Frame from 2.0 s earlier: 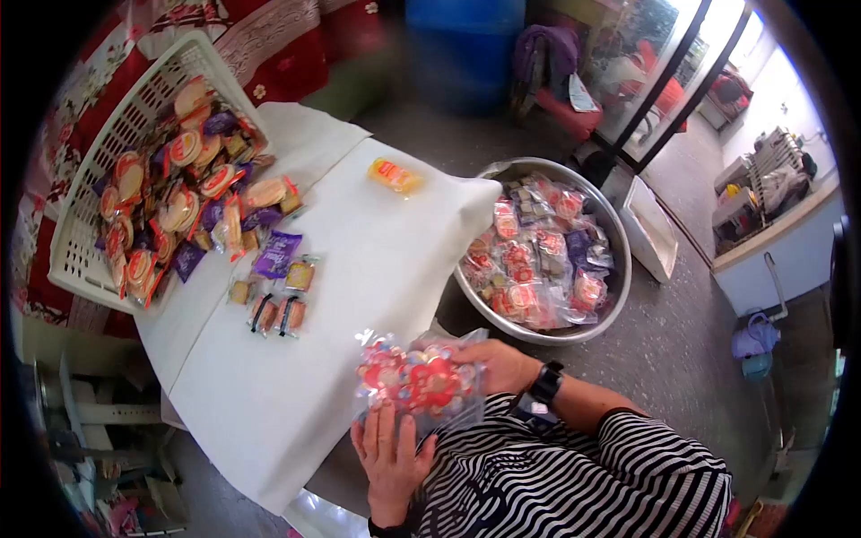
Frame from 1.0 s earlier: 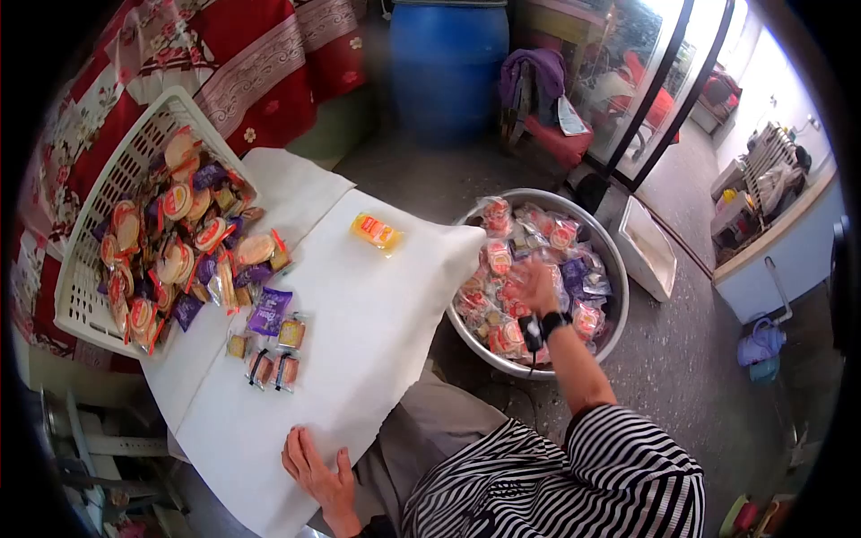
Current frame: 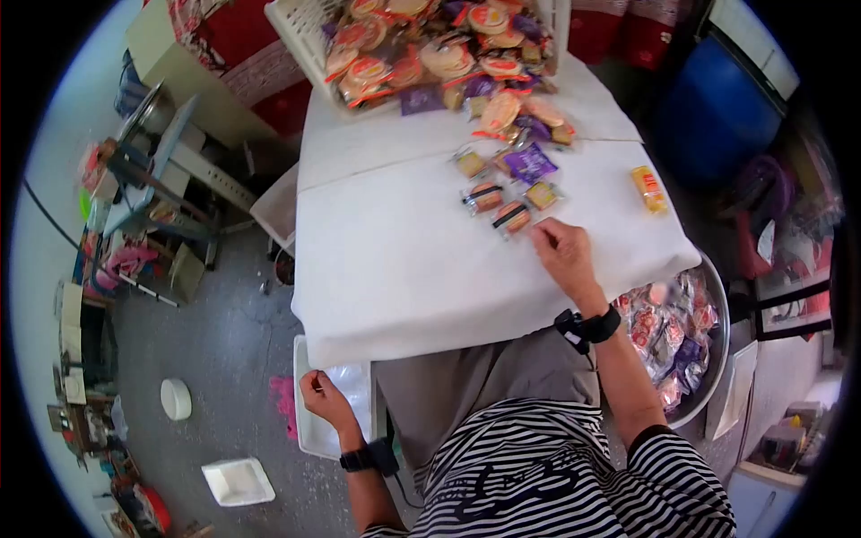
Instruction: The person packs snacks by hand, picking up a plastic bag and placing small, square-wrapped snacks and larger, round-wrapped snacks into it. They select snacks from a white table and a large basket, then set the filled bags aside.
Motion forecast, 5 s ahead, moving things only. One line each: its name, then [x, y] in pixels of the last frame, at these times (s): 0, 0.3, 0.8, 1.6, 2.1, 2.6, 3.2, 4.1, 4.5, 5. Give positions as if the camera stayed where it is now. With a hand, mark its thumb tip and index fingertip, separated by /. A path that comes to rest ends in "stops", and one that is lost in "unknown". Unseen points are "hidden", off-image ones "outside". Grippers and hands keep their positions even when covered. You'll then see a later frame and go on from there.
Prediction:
clear plastic bag: hidden hidden hidden [398, 290] [434, 276] [437, 279] [434, 266] [430, 271] [432, 270] [435, 264]
left hand: [322, 370]/[318, 369] [349, 379]/[333, 387] [328, 339]/[328, 333] [329, 322]/[338, 322] [390, 297]/[378, 285] [476, 306]/[471, 292] [475, 303]/[471, 290] [478, 303]/[478, 290] stops
right hand: [532, 229]/[536, 233] [532, 229]/[537, 232] [533, 228]/[538, 233] [477, 315]/[446, 301] [484, 278]/[471, 282] [482, 280]/[476, 287] [477, 280]/[475, 290] [482, 283]/[480, 290] stops

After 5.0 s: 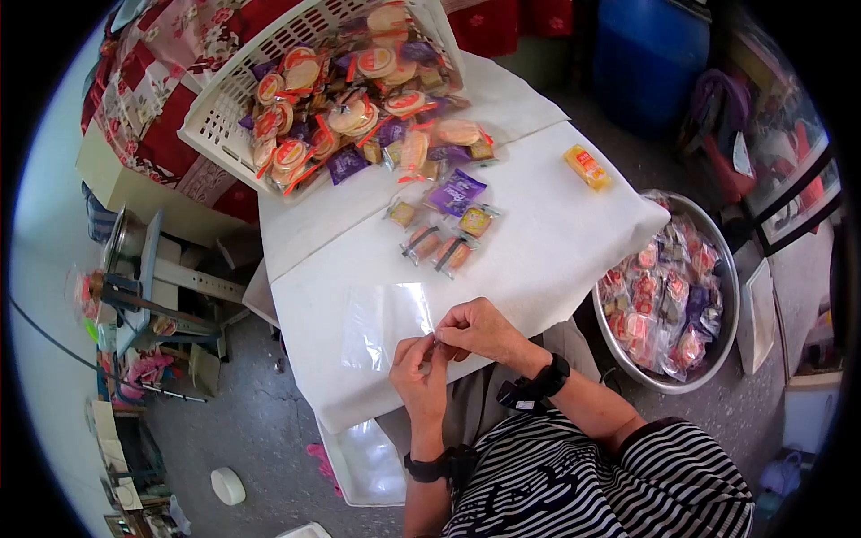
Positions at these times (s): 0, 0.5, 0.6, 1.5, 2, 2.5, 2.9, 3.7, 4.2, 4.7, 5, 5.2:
clear plastic bag: [389, 324] [389, 323] [390, 321] [393, 318] [396, 309] [397, 310] [398, 313] [413, 323] [411, 291] [400, 305] [402, 301] [407, 300]
left hand: [441, 342]/[434, 331] [440, 345]/[437, 333] [440, 345]/[436, 334] [441, 343]/[437, 332] [436, 338]/[435, 332] [441, 341]/[436, 331] [442, 346]/[436, 334] [422, 343]/[428, 347] [424, 351]/[425, 337] [371, 353]/[362, 345] [379, 353]/[369, 344] [383, 352]/[375, 343]
right hand: [440, 329]/[442, 337] [439, 333]/[443, 340] [442, 333]/[445, 341] [443, 332]/[446, 342] [447, 336]/[448, 345] [444, 330]/[447, 340] [438, 333]/[444, 341] [447, 347]/[454, 357] [456, 299]/[456, 277] [436, 304]/[427, 258] [453, 278]/[445, 256] [458, 261]/[455, 245]

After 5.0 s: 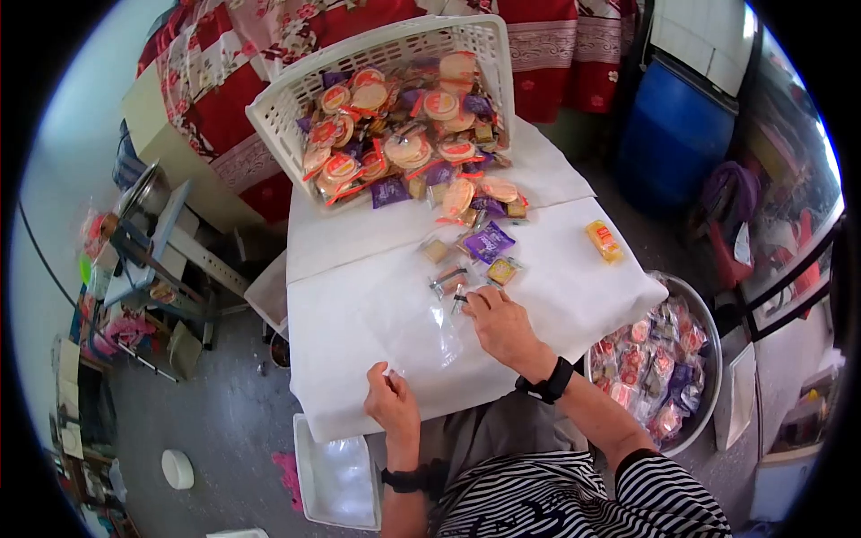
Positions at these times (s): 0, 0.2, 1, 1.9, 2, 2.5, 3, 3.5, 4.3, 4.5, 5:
clear plastic bag: [422, 328] [428, 328] [440, 315] [431, 314] [430, 314] [428, 313] [419, 313] [416, 312] [408, 312] [413, 315] [426, 316]
square wrapped cake: [468, 301] [480, 302] [431, 332] [400, 289] [400, 289] [400, 290] [397, 291] [395, 291] [394, 295] [403, 294] [410, 295]
square wrapped cake: [502, 270] [502, 270] [502, 270] [498, 273] [496, 273] [499, 319] [442, 349] [426, 339] [429, 323] [434, 329] [447, 329]
left hand: [390, 372]/[383, 361] [394, 371]/[389, 361] [425, 363]/[419, 358] [422, 366]/[416, 349] [423, 366]/[415, 349] [425, 367]/[416, 350] [424, 367]/[416, 350] [423, 365]/[413, 348] [419, 367]/[411, 350] [420, 368]/[410, 351] [432, 372]/[420, 355]
right hand: [472, 317]/[470, 296] [482, 302]/[482, 287] [471, 364]/[469, 342] [503, 285]/[499, 266] [501, 285]/[499, 265] [501, 317]/[498, 320] [450, 353]/[453, 345] [439, 359]/[426, 324] [429, 345]/[426, 329] [429, 350]/[421, 330] [457, 349]/[458, 346]

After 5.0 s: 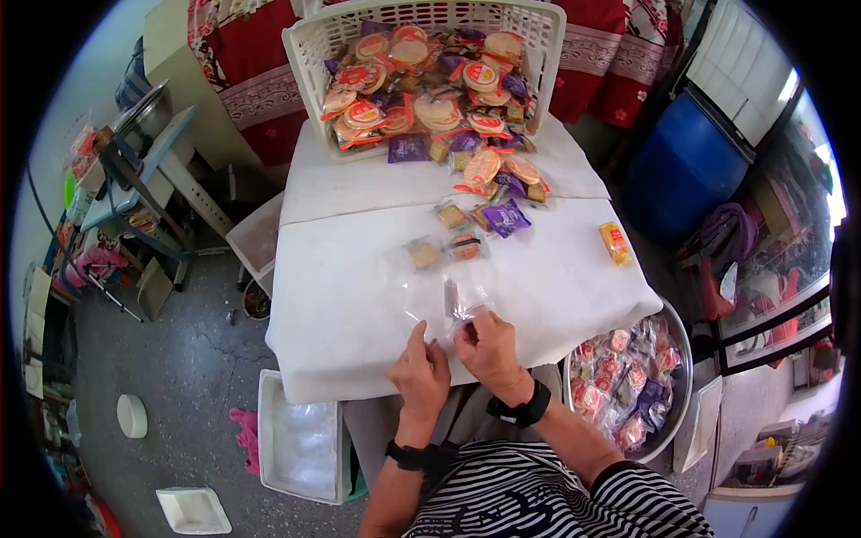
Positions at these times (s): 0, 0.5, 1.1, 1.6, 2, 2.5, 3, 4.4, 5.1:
clear plastic bag: [436, 280] [425, 291] [405, 292] [404, 289] [415, 289] [412, 289] [411, 289] [397, 286] [408, 291]
square wrapped cake: [424, 254] [402, 264] [387, 264] [394, 256] [396, 258] [398, 259] [398, 259] [391, 257] [390, 257]
square wrapped cake: [453, 297] [417, 310] [383, 301] [367, 284] [372, 284] [371, 284] stops
square wrapped cake: [465, 247] [465, 247] [465, 247] [465, 247] [460, 247] [486, 273] [445, 321] [417, 284] [414, 281]
square wrapped cake: [451, 215] [451, 215] [451, 215] [451, 215] [451, 215] [451, 215] [451, 215] [454, 207] [457, 329]
left hand: [431, 341]/[423, 320] [436, 345]/[417, 327] [429, 345]/[413, 321] [419, 346]/[401, 316] [422, 345]/[422, 321] [428, 343]/[422, 325] [427, 341]/[420, 323] [424, 346]/[418, 326] [425, 343]/[416, 339]
right hand: [463, 320]/[465, 317] [454, 322]/[448, 317] [427, 329]/[407, 315] [416, 327]/[400, 302] [474, 265]/[470, 259] [498, 277]/[495, 266] [458, 327]/[455, 326] [446, 228]/[447, 215] [471, 320]/[473, 319]

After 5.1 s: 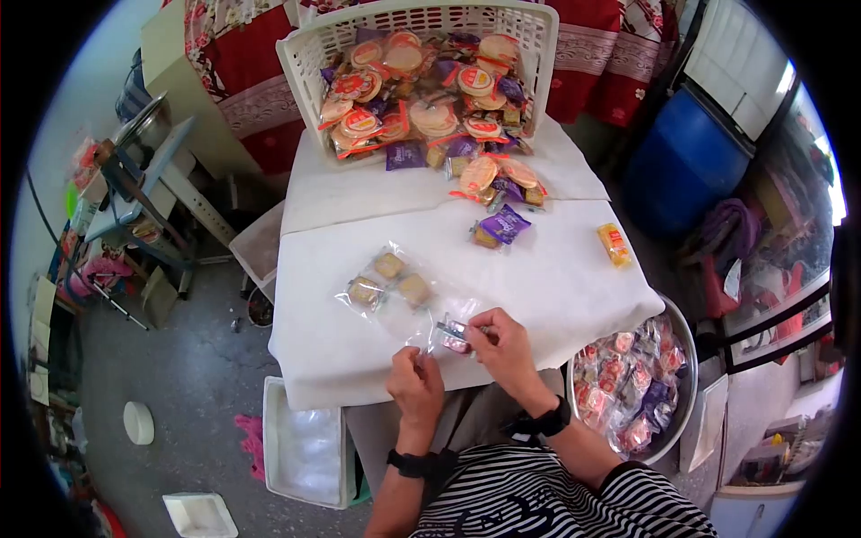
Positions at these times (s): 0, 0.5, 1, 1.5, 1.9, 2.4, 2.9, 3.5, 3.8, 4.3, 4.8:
clear plastic bag: [406, 299] [395, 299] [398, 300] [394, 303] [391, 310] [397, 309] [402, 304] stops
square wrapped cake: [387, 265] [387, 268] [388, 267] [383, 271] [375, 281] [378, 282] stops
square wrapped cake: [363, 289] [363, 292] [361, 291] [358, 295] [353, 311] [359, 313] [359, 299] stops
square wrapped cake: [455, 335] [405, 317] [388, 313] [384, 320] [388, 329] [388, 327] [384, 318] stops
square wrapped cake: [484, 237] [484, 237] [484, 237] [484, 237] [484, 237] [484, 237] [484, 237] [484, 236] [481, 288] [454, 339] [451, 314]
purple snack packet: [506, 225] [506, 225] [506, 225] [506, 225] [506, 225] [506, 225] [506, 225] [516, 208] [510, 214] stops
right hand: [468, 326]/[471, 324] [423, 311]/[423, 310] [424, 336]/[414, 330] [416, 340]/[397, 316] [399, 338]/[389, 324] [404, 324]/[402, 311] [453, 368]/[446, 354] [477, 250]/[487, 230] [475, 302]/[494, 284] [447, 340]/[455, 325] [461, 334]/[462, 333]

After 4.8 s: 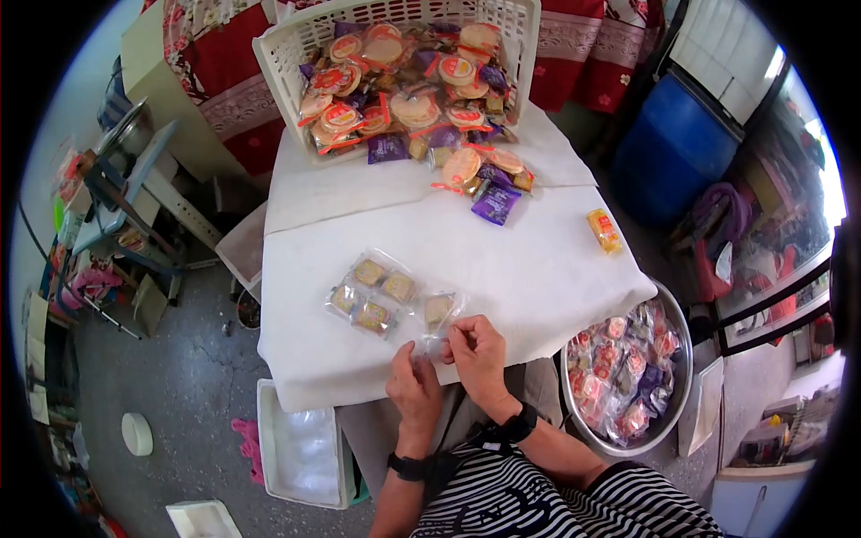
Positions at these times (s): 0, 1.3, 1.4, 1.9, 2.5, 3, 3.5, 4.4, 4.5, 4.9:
clear plastic bag: [393, 304] [397, 302] [397, 301] [395, 303] [395, 302] [392, 307] [393, 308] [488, 377] [522, 380] [651, 413]
square wrapped cake: [437, 309] [430, 305] [431, 307] [429, 306] [429, 303] [428, 305] [428, 307] [516, 369] [549, 371] [659, 400]
square wrapped cake: [522, 179] [523, 182] [521, 182] [551, 201] [444, 344] [402, 332] [407, 336] [528, 405] [560, 403] [650, 411]
left hand: [420, 352]/[411, 340] [416, 357]/[409, 340] [416, 357]/[409, 340] [417, 356]/[409, 342] [421, 355]/[413, 347] [424, 362]/[416, 355] [409, 349]/[417, 367] [481, 430]/[485, 429] [481, 428]/[485, 425] [454, 413]/[459, 411]
right hand: [451, 327]/[452, 326] [522, 178]/[539, 167] [514, 177]/[534, 167] [551, 194]/[559, 203] [448, 340]/[453, 340] [429, 337]/[438, 337] [456, 313]/[469, 294] [540, 372]/[513, 361] [565, 380]/[541, 371] [668, 406]/[653, 398]

